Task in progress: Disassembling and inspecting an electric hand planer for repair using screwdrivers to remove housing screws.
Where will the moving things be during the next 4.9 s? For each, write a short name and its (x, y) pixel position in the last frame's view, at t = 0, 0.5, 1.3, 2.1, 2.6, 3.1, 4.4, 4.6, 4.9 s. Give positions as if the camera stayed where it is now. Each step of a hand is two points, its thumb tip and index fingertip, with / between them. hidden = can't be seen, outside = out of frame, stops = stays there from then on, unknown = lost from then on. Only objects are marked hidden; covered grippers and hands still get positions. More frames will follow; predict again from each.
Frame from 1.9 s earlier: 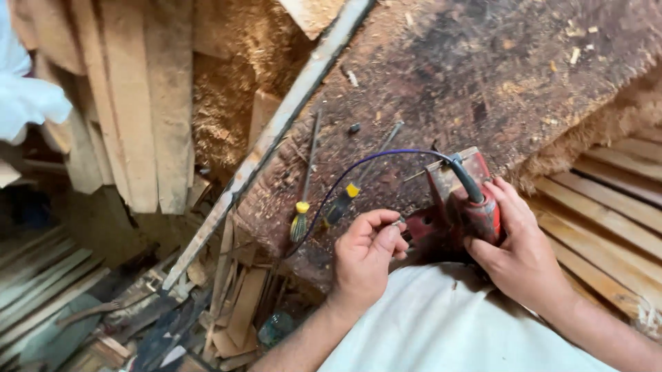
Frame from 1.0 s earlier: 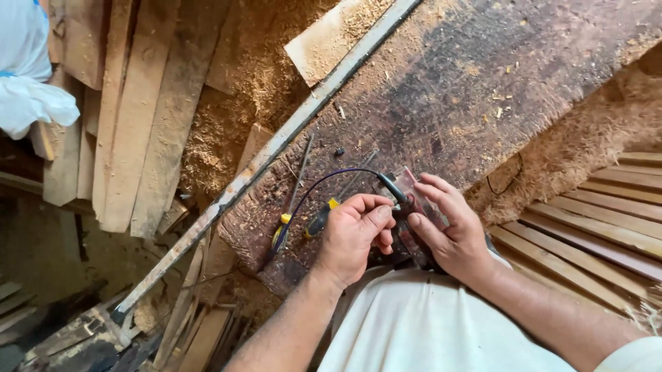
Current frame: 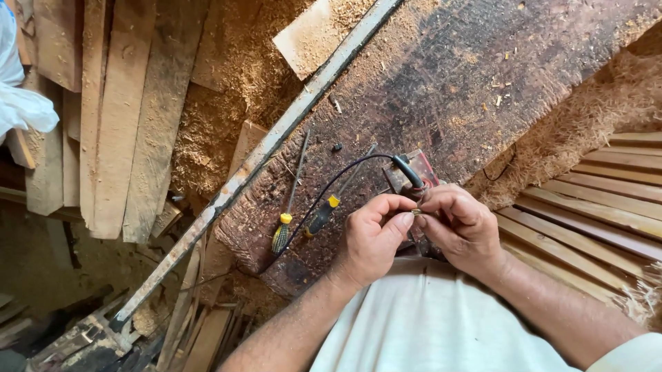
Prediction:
red electric hand planer: (414, 191) (417, 192) (413, 191) (419, 206) (417, 212) (460, 208) (478, 94) (483, 87) (486, 88)
small carbon brush with spring: (416, 212) (411, 212) (406, 210) (390, 114) (405, 100) stops
dark power cord: (343, 170) (343, 170) (343, 170) (343, 170) (358, 175) (390, 248) stops
left hand: (411, 212)/(417, 203) (413, 217)/(410, 210) (406, 215)/(404, 206) (384, 121)/(397, 117) (365, 181)/(364, 193) (338, 266)/(322, 243) (335, 150)/(338, 150) (333, 158)/(332, 157) (348, 183)/(335, 183)
right hand: (417, 213)/(423, 209) (414, 215)/(417, 204) (408, 218)/(408, 207) (442, 224)/(448, 201) (427, 253)/(423, 228) (488, 249)/(481, 225) (532, 126)/(533, 115) (487, 149)/(483, 134) (474, 129)/(485, 117)

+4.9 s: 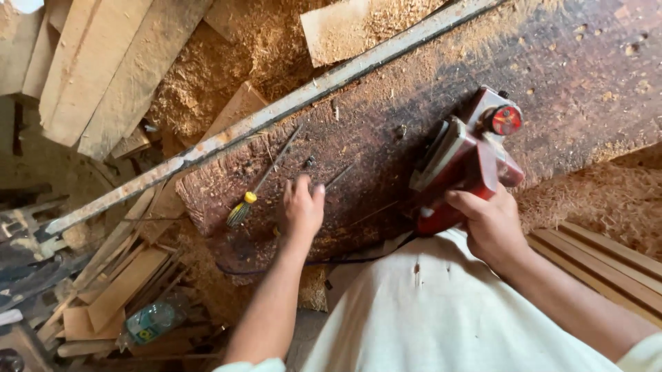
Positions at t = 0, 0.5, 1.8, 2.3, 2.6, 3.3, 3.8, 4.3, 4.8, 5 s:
red electric hand planer: (465, 160) (544, 184) (615, 162) (579, 184) (582, 202) (546, 178) (555, 183) (564, 218) (553, 217) (551, 214)
screwdriver with black handle and yellow collar: (327, 184) (312, 211) (356, 170) (397, 135) (426, 160) (461, 172) (377, 224) (428, 259) (438, 260) (441, 259)
dark power cord: (336, 261) (336, 261) (392, 240) hidden hidden hidden hidden hidden hidden hidden
left hand: (320, 187)/(309, 182) (320, 224)/(311, 215) (443, 210)/(432, 194) (502, 185)/(477, 158) (510, 218)/(498, 195) (515, 219)/(496, 198) (469, 247)/(493, 188) (596, 264)/(627, 254) (627, 271)/(647, 268) (634, 268)/(645, 269)
right hand: (442, 190)/(456, 182) (586, 224)/(566, 196) (525, 194)/(536, 179) (503, 222)/(512, 188) (499, 261)/(511, 220) (537, 213)/(558, 191) (543, 224)/(602, 173) (561, 267)/(596, 218) (553, 260)/(593, 215) (553, 260)/(586, 211)

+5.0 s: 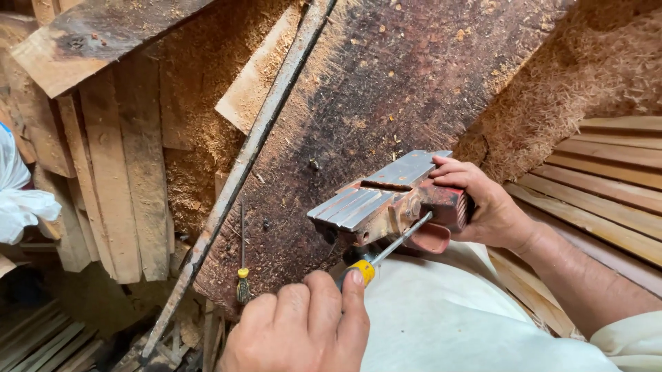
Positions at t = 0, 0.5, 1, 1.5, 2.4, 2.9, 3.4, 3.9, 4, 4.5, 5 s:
red electric hand planer: (391, 207) (396, 206) (388, 206) (383, 208) (379, 206) (379, 206) (378, 206) (376, 207) (377, 206) (368, 203) (367, 202)
screwdriver with black handle and yellow collar: (364, 271) (369, 272) (358, 271) (353, 266) (345, 263) (336, 261) (332, 265) (336, 265) (331, 261) (303, 272) (303, 248)
left hand: (360, 274)/(348, 281) (362, 284)/(349, 281) (318, 320)/(326, 293) (300, 335)/(306, 310) (311, 326)/(300, 298) (296, 304)/(281, 276) (304, 310)/(274, 265) (327, 335)/(280, 292) (301, 303)/(274, 292) (271, 301)/(259, 292) (297, 264)/(292, 251)
right hand: (437, 235)/(433, 181) (438, 239)/(442, 180) (431, 234)/(432, 180) (429, 234)/(426, 179) (425, 232)/(420, 177) (424, 233)/(420, 177) (424, 231)/(418, 175) (423, 227)/(417, 175) (423, 229)/(416, 175) (417, 226)/(404, 172) (416, 224)/(397, 170)

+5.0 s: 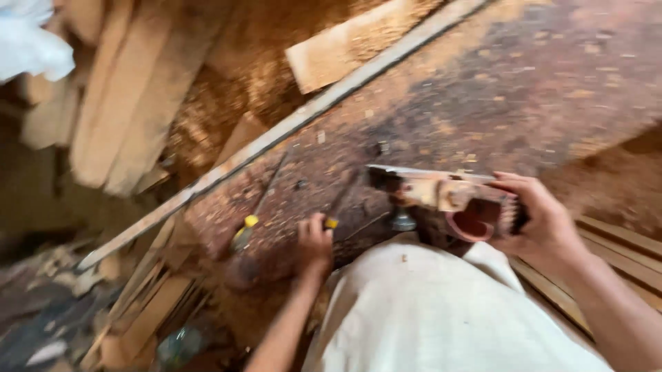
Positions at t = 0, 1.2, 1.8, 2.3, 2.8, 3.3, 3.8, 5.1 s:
red electric hand planer: (447, 203) hidden hidden hidden (427, 194) (483, 214) (467, 209) (466, 209)

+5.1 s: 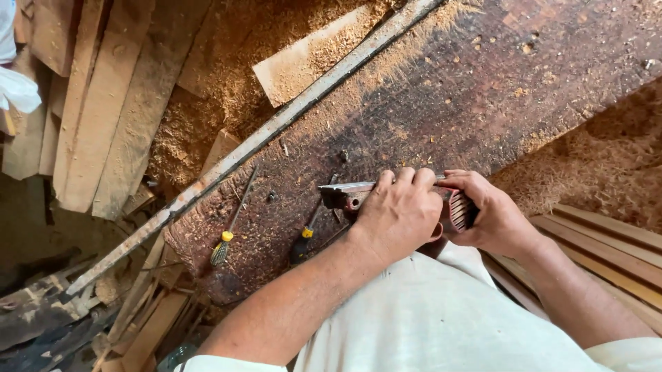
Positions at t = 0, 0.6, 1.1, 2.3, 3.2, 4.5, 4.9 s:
red electric hand planer: (414, 207) (415, 208) (417, 208) (409, 205) (389, 205) (357, 207) (380, 210)
left hand: (431, 207)/(422, 211) (433, 201)/(421, 213) (434, 201)/(423, 209) (431, 211)/(424, 205) (403, 202)/(399, 202) (306, 245)/(298, 233) (286, 246)/(280, 235)
right hand: (440, 236)/(442, 184) (442, 235)/(442, 186) (441, 235)/(442, 185) (443, 235)/(437, 180) (446, 233)/(444, 181) (365, 225)/(383, 169) (404, 229)/(413, 176)

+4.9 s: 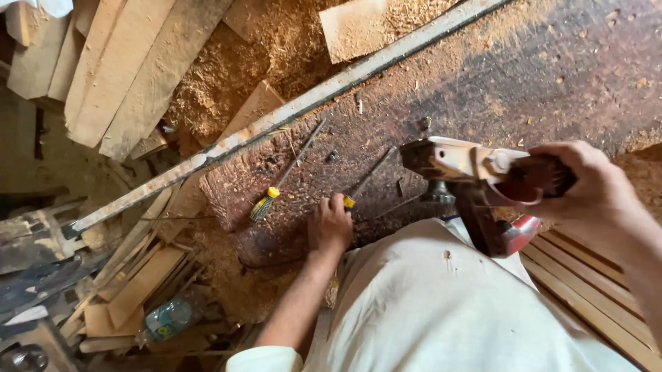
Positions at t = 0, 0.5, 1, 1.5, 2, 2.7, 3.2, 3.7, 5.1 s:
red electric hand planer: (486, 186) (560, 206) (603, 205) (579, 209) (583, 208) (581, 203) (612, 205) (616, 212) (636, 202)
thin rod: (398, 206) (398, 206) (414, 176) (393, 199) (398, 193) (398, 193) (398, 193) hidden hidden
left hand: (346, 213)/(343, 200) (397, 204)/(394, 207) (428, 183)/(436, 172) (395, 204)/(401, 204) (308, 175)/(303, 155) (403, 182)/(399, 184) outside/(658, 120) outside outside
right hand: (518, 210)/(536, 153) (618, 226)/(611, 172) (640, 226)/(636, 173) (625, 225)/(623, 154) (624, 217)/(614, 147) (630, 224)/(631, 152) (645, 220)/(652, 150) (643, 223)/(651, 146) outside/(657, 144)

